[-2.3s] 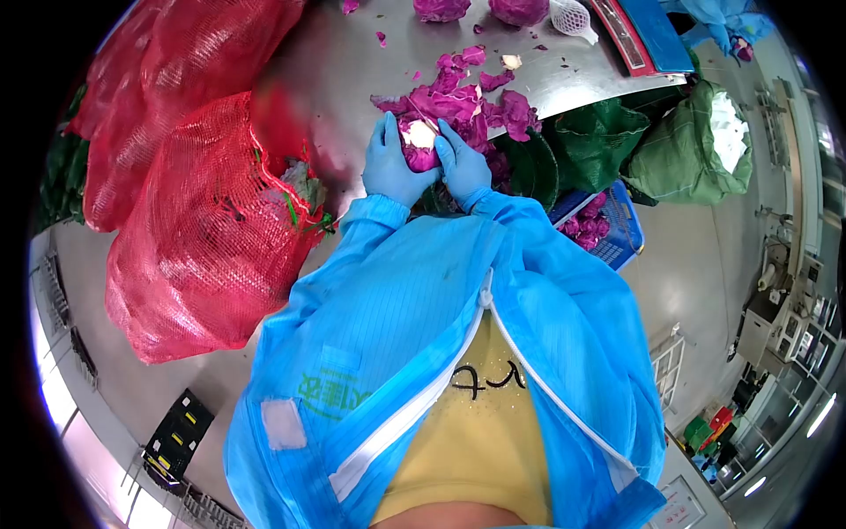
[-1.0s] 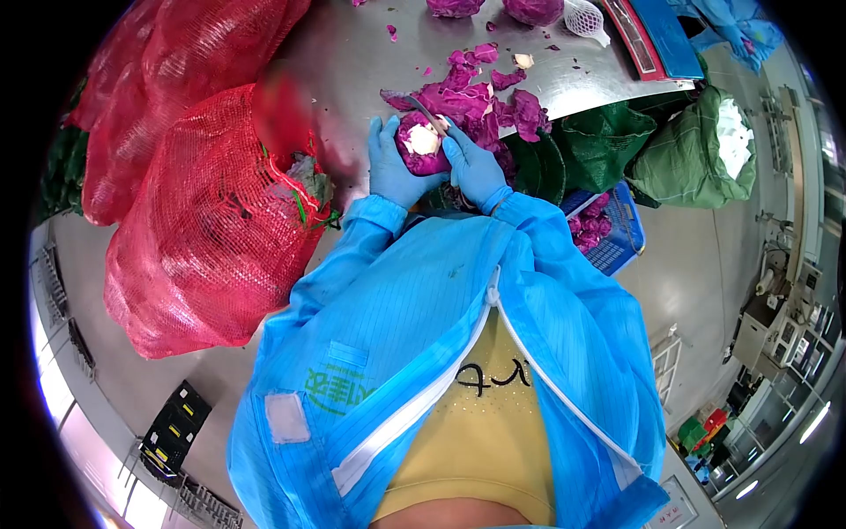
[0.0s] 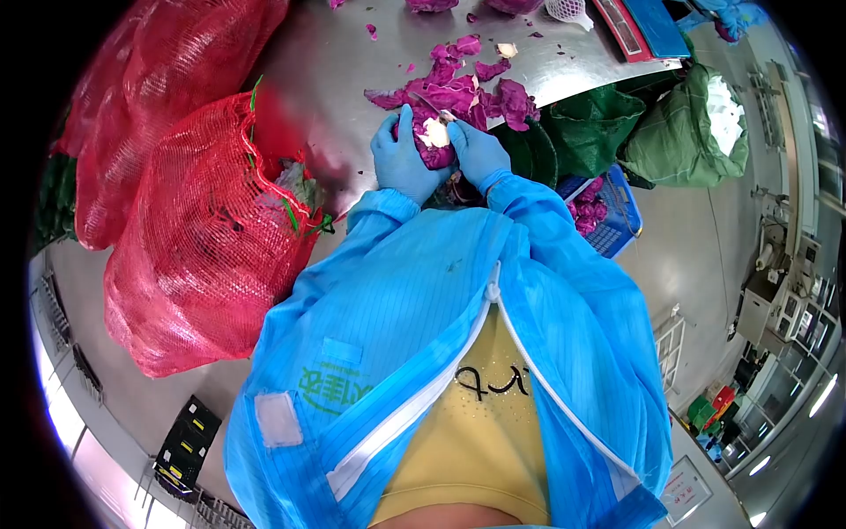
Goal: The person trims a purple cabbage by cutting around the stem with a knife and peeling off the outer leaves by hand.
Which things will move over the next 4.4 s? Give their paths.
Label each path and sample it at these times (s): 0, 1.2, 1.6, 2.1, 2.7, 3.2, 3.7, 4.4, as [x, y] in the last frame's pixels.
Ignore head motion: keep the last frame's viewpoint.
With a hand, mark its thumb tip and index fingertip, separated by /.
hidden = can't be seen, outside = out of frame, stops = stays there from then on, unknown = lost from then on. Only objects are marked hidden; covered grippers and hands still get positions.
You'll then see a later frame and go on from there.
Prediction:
purple cabbage head: [431, 140] [398, 144] [392, 144] [389, 151] [392, 159] [389, 156] stops
curved knife with wooden handle: [435, 111] [467, 89] [481, 113] [451, 105] [396, 106] [441, 104] [446, 107] [454, 113]
left hand: [449, 165]/[404, 108] [425, 172]/[366, 122] [418, 171]/[356, 125] [415, 183]/[355, 129] [411, 195]/[365, 134] [411, 192]/[359, 137] [414, 185]/[351, 134] [413, 184]/[351, 132]
right hand: [450, 126]/[448, 118] [442, 112]/[448, 110] [457, 137]/[459, 124] [433, 113]/[439, 94] [399, 127]/[403, 124] [424, 118]/[428, 113] [456, 137]/[468, 109] [435, 147]/[437, 142]

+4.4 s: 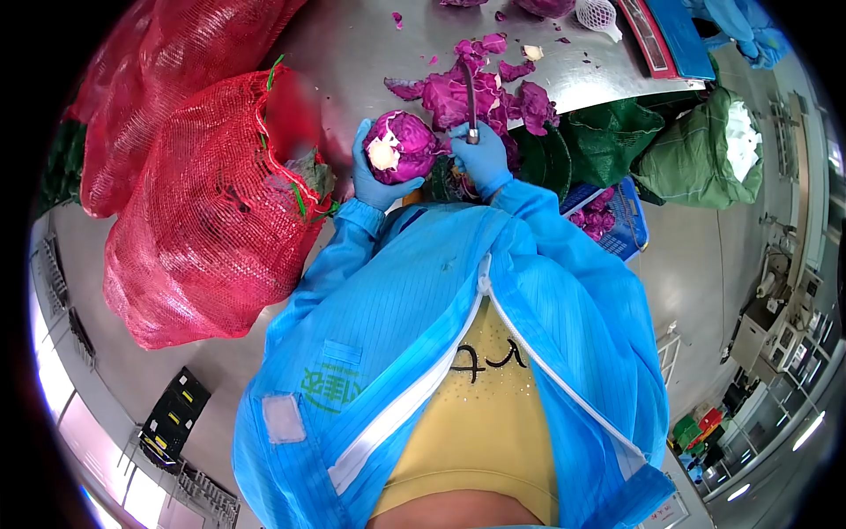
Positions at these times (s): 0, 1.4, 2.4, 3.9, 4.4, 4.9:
purple cabbage head: [399, 147] [386, 146] [382, 145] [400, 154] stops
curved knife with wooden handle: [472, 112] [431, 117] [432, 99] [429, 116] [455, 112] [498, 122]
left hand: [424, 181]/[366, 123] [398, 167]/[351, 142] [382, 164]/[347, 143] [369, 141]/[389, 140] [377, 138]/[392, 143] [379, 136]/[390, 142]
right hand: [450, 145]/[452, 140] [416, 119]/[417, 129] [420, 120]/[423, 125] [424, 141]/[423, 125] [440, 144]/[440, 139] [470, 135]/[468, 134]

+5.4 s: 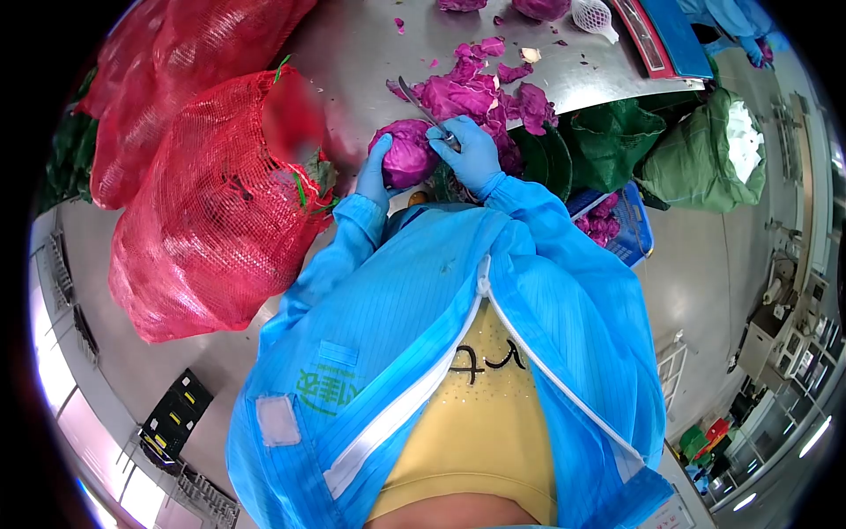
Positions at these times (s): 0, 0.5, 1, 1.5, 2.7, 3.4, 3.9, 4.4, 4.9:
curved knife with wooden handle: [435, 123] [490, 148] [457, 119] [442, 131] [431, 133] [448, 121] [427, 122] [433, 110] [432, 131]
left hand: [384, 137]/[391, 143] [381, 138]/[389, 143] [398, 160]/[389, 138] [400, 136]/[369, 126] [407, 157]/[379, 127] [415, 168]/[386, 125] [416, 173]/[391, 124] [421, 180]/[393, 127] [404, 188]/[376, 130]
right hand: [433, 141]/[435, 132] [469, 157]/[470, 154] [444, 134]/[437, 125] [433, 137]/[434, 126] [429, 145]/[426, 123] [428, 137]/[429, 118] [431, 139]/[429, 122] [435, 117]/[442, 112] [422, 155]/[420, 139]

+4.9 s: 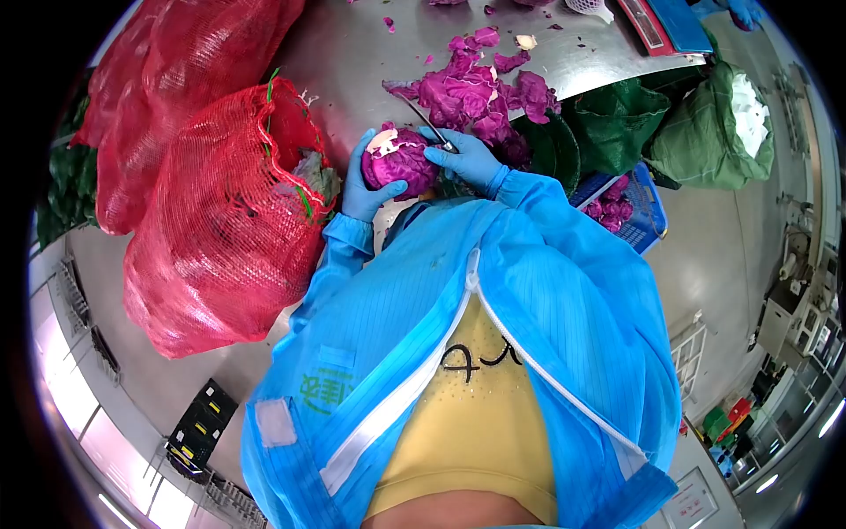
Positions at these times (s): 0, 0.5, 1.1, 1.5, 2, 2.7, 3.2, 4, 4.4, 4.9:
purple cabbage head: [399, 161] [410, 160] [398, 157] [398, 148] [412, 152] stops
curved knife with wooden handle: [432, 128] [447, 121] [478, 130] [447, 118] [456, 113] [450, 129] [458, 131] [462, 118] stops
left hand: [409, 188]/[376, 133] [412, 188]/[385, 129] [395, 179]/[368, 132] [396, 165]/[362, 133] [429, 181]/[380, 129] [432, 184]/[387, 129] unknown
right hand: [425, 154]/[421, 137] [437, 150]/[437, 143] [457, 139]/[458, 144] [450, 139]/[455, 120] [434, 126]/[435, 130] [435, 143]/[434, 120] [436, 146]/[441, 128] [445, 144]/[444, 138] [446, 149]/[444, 137] [447, 146]/[444, 129]

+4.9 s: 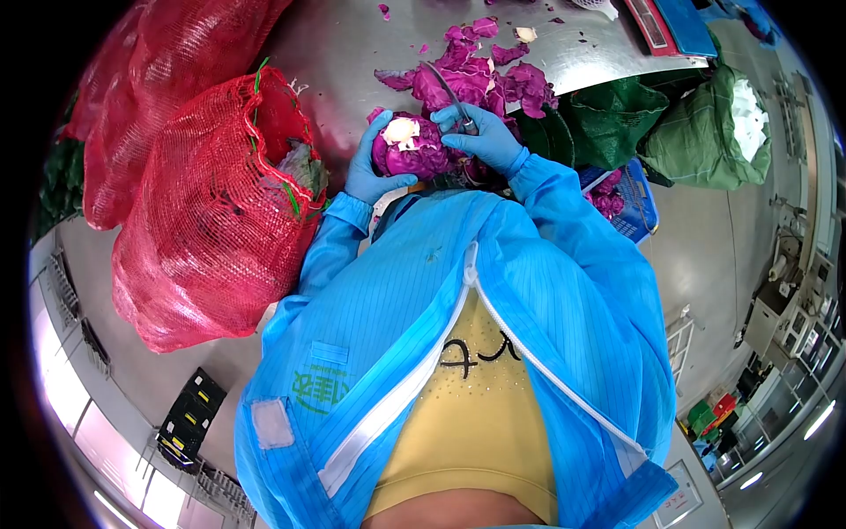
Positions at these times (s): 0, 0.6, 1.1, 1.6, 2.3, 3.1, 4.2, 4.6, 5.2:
purple cabbage head: [410, 147] [406, 142] [407, 135] [398, 133] [402, 140] [409, 145] [407, 133] [405, 127] [403, 123]
curved knife with wooden handle: [459, 108] [427, 124] [422, 134] [489, 76] [451, 108] [429, 115] [396, 127] [400, 121] [400, 69]
right hand: [441, 140]/[438, 122] [436, 140]/[430, 114] [441, 134]/[436, 117] [461, 96]/[470, 95] [439, 133]/[432, 104] [417, 147]/[405, 107] [413, 106]/[395, 93] [419, 100]/[407, 91] [410, 101]/[403, 79]

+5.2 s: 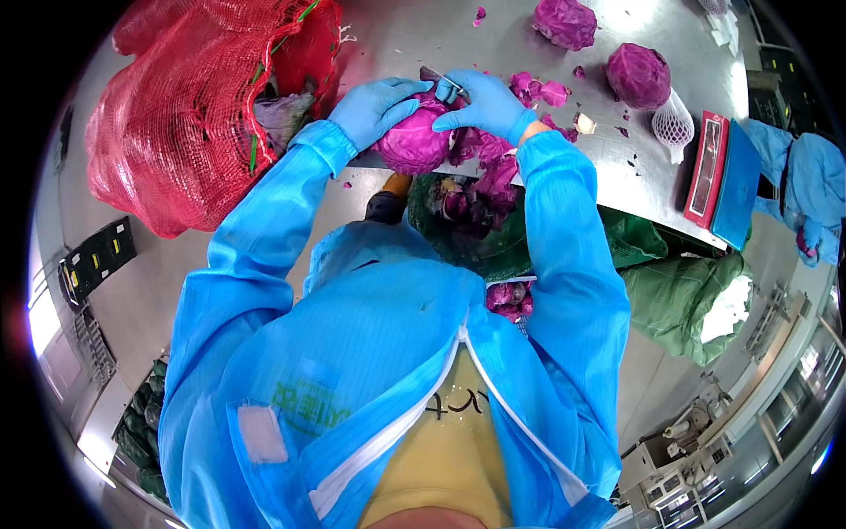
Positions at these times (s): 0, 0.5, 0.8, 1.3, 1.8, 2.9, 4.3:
purple cabbage head: [412, 135] [415, 135] [412, 136] [413, 137] [417, 135] [413, 155] [399, 155]
curved knife with wooden handle: [448, 82] [445, 80] [407, 114] [418, 136] [504, 98] [430, 132] [456, 145]
left hand: [414, 105]/[425, 86] [416, 105]/[429, 88] [415, 107]/[428, 88] [411, 109]/[433, 90] [416, 109]/[431, 89] [423, 140]/[434, 111] [393, 144]/[407, 114]
right hand: [433, 120]/[444, 93] [434, 111]/[441, 93] [447, 108]/[440, 96] [456, 126]/[443, 104] [473, 105]/[484, 96] [445, 145]/[448, 133] [433, 155]/[449, 128]

